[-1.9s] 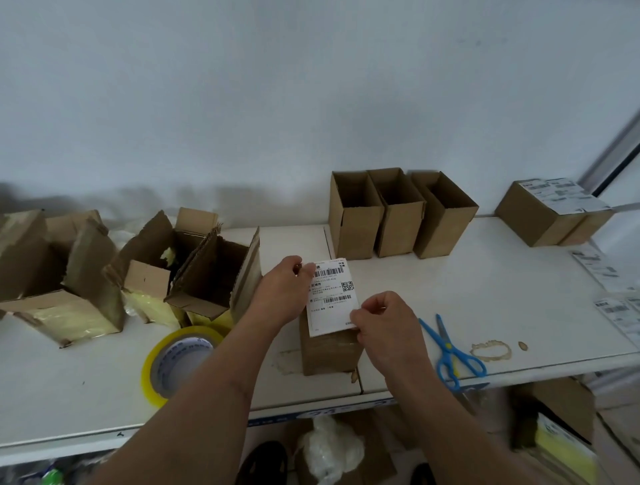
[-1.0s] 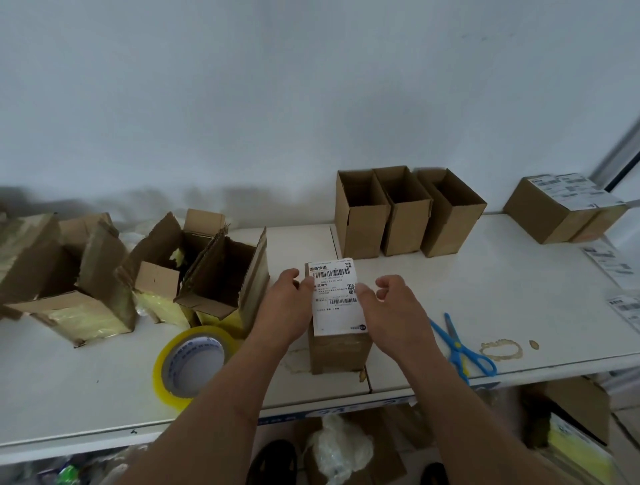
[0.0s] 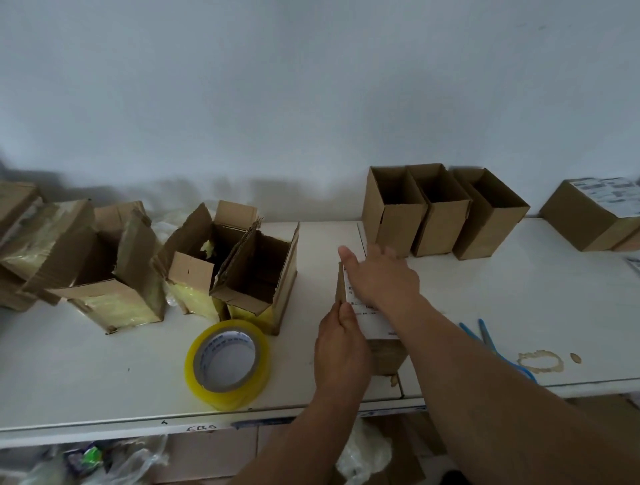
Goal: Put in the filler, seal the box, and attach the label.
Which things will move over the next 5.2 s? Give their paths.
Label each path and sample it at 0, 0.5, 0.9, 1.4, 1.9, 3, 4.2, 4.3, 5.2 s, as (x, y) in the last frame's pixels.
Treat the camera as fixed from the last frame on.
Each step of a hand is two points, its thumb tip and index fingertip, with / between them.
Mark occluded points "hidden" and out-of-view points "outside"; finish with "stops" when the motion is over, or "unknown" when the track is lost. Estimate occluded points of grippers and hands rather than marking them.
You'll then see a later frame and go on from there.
white shipping label: (368, 316) (362, 292) (368, 291) (372, 298) (371, 297) (534, 288) (582, 202) (580, 204) (576, 197)
small sealed cardboard box: (372, 330) (371, 325) (371, 324) (376, 327) (375, 326) (520, 312) (566, 218) (564, 219) (560, 216)
left hand: (341, 300)/(357, 306) (335, 303)/(354, 304) (336, 304)/(354, 301) (342, 302)/(355, 299) (354, 314)/(354, 302) (536, 321)/(515, 303) (581, 212)/(561, 217) (580, 215)/(558, 224) (559, 234)/(549, 245)
right hand: (343, 244)/(371, 240) (355, 271)/(389, 254) (359, 287)/(391, 275) (371, 267)/(391, 276) (374, 270)/(388, 276) (561, 306)/(546, 300) (598, 209)/(585, 211) (602, 212)/(592, 221) (586, 232)/(578, 247)

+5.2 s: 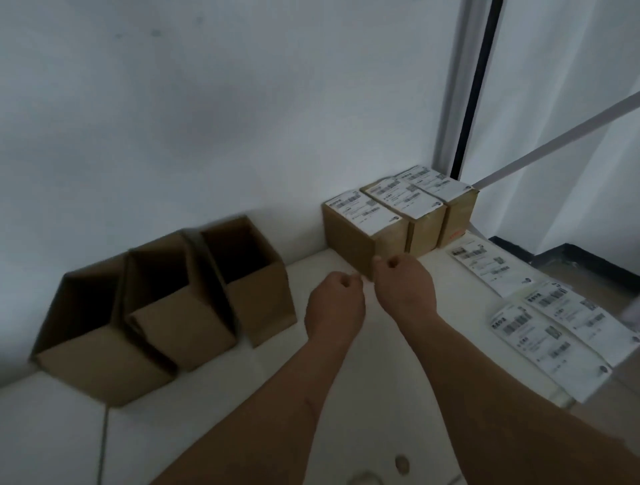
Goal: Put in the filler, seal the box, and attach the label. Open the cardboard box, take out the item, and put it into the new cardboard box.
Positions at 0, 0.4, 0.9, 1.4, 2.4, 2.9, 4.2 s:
left hand: (350, 267)/(353, 279) (142, 478)/outside unknown
right hand: (379, 253)/(380, 274) (211, 414)/(228, 407) unknown

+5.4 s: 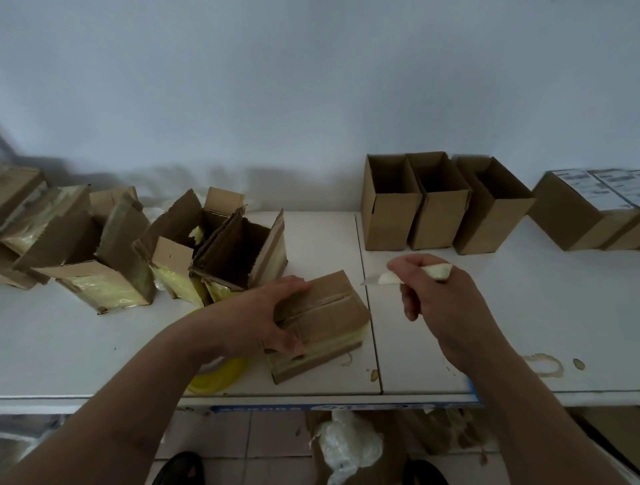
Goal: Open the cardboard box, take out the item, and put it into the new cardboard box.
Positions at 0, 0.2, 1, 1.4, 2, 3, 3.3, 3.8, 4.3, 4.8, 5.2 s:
worn taped cardboard box: (316, 325) (318, 323) (318, 326) (364, 321) (390, 326) (376, 318) (376, 318) (360, 322) (352, 327) (357, 324) (354, 314)
cream utility knife: (410, 274) (400, 277) (410, 296) (441, 297) (485, 303) (455, 324) (477, 336) (375, 287) (350, 286) (415, 306) (477, 311)
left hand: (304, 353)/(314, 281) (302, 350)/(314, 281) (305, 349)/(314, 280) (355, 330)/(347, 295) (394, 355)/(381, 302) (374, 335)/(359, 286) (372, 336)/(359, 270) (340, 332)/(330, 248) (334, 334)/(323, 246) (336, 331)/(331, 252) (333, 323)/(334, 248)
right hand: (396, 261)/(390, 267) (388, 271)/(380, 268) (404, 295)/(392, 290) (429, 287)/(422, 290) (476, 294)/(463, 294) (446, 317)/(440, 313) (464, 326)/(455, 328) (366, 283)/(360, 285) (338, 282)/(333, 283) (403, 303)/(402, 314) (467, 305)/(463, 315)

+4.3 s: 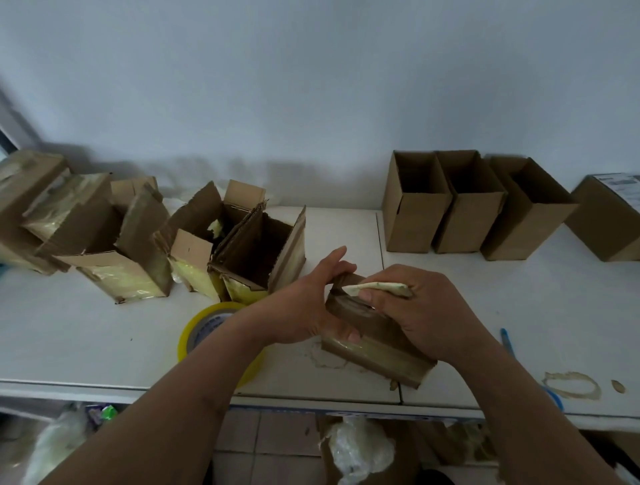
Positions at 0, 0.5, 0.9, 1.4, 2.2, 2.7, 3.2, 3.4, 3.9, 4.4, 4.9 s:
worn taped cardboard box: (376, 335) (376, 329) (366, 316) (370, 312) (335, 291) (340, 294) (338, 307) (334, 309) (313, 333) (300, 340) (304, 340)
cream utility knife: (375, 290) (446, 316) (521, 327) (457, 329) stops
left hand: (356, 339)/(346, 246) (357, 336)/(354, 252) (355, 328)/(358, 248) (443, 376)/(418, 301) (358, 297)/(337, 279) (357, 305)/(334, 262) (347, 296)/(336, 281) (336, 287)/(328, 281) (286, 310)/(287, 306) (257, 323)/(269, 312) (305, 366)/(271, 314)
right hand: (363, 286)/(358, 287) (432, 312)/(431, 324) (504, 319)/(499, 329) (467, 342)/(452, 301) (353, 279)/(373, 287) (355, 276)/(386, 289) (353, 289)/(382, 305) (342, 293)/(363, 305) (331, 313)/(330, 312) (311, 332)/(318, 326) (311, 336)/(318, 328)

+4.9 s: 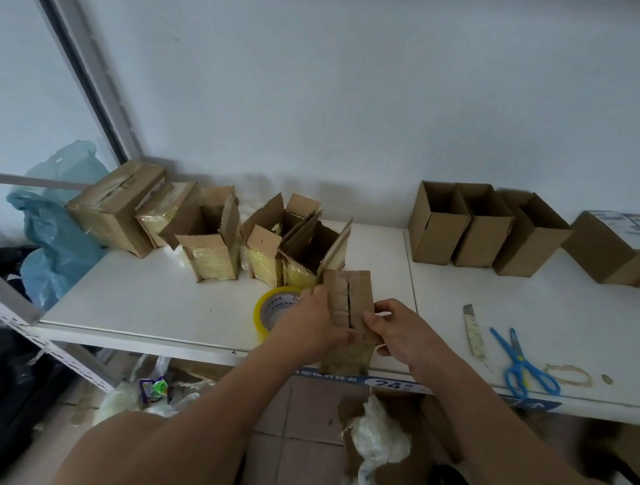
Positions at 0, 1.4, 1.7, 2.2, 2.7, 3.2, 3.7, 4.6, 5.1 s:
worn taped cardboard box: (349, 321) (364, 316) (365, 315) (354, 300) stops
open plain cardboard box: (438, 223) (438, 223) (438, 223) (438, 223) (437, 221) (435, 239) (434, 308) (437, 317) (437, 317)
left hand: (360, 329)/(331, 293) (336, 292)/(333, 279) (350, 288)/(332, 279) (333, 265)/(322, 267) (400, 227)/(391, 217) (414, 217)/(407, 213) (423, 252)/(410, 247) (373, 294)/(364, 286) (366, 296)/(358, 291)
right hand: (364, 308)/(366, 306) (380, 273)/(383, 287) (406, 282)/(403, 288) (399, 270)/(391, 281) (441, 216)/(443, 214) (446, 222)/(442, 224) (445, 303)/(433, 290) (370, 252)/(362, 257) (363, 267)/(358, 270)

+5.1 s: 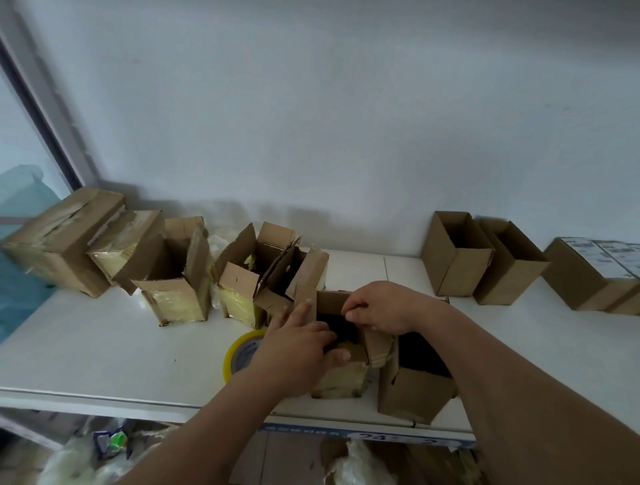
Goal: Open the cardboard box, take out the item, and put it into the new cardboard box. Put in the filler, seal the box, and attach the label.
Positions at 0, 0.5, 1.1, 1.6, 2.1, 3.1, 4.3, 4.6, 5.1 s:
worn taped cardboard box: (339, 344) (340, 346) (343, 346) (345, 347) (350, 340) (345, 320) stops
small yellow packaged item: hidden hidden hidden hidden (333, 332) (467, 336) hidden hidden hidden
left hand: (348, 346)/(338, 335) (335, 358)/(343, 341) (350, 408)/(324, 356) (346, 402)/(317, 358) (348, 406)/(326, 343) (431, 328)/(434, 301) (388, 266)/(386, 257) (328, 227)/(321, 219) (282, 244)/(281, 237)
right hand: (344, 312)/(338, 312) (344, 309)/(337, 311) (337, 331)/(333, 331) (351, 340)/(348, 344) (339, 330)/(335, 321) (455, 325)/(459, 315) (419, 252)/(415, 258) (337, 220)/(338, 223) (294, 237)/(287, 238)

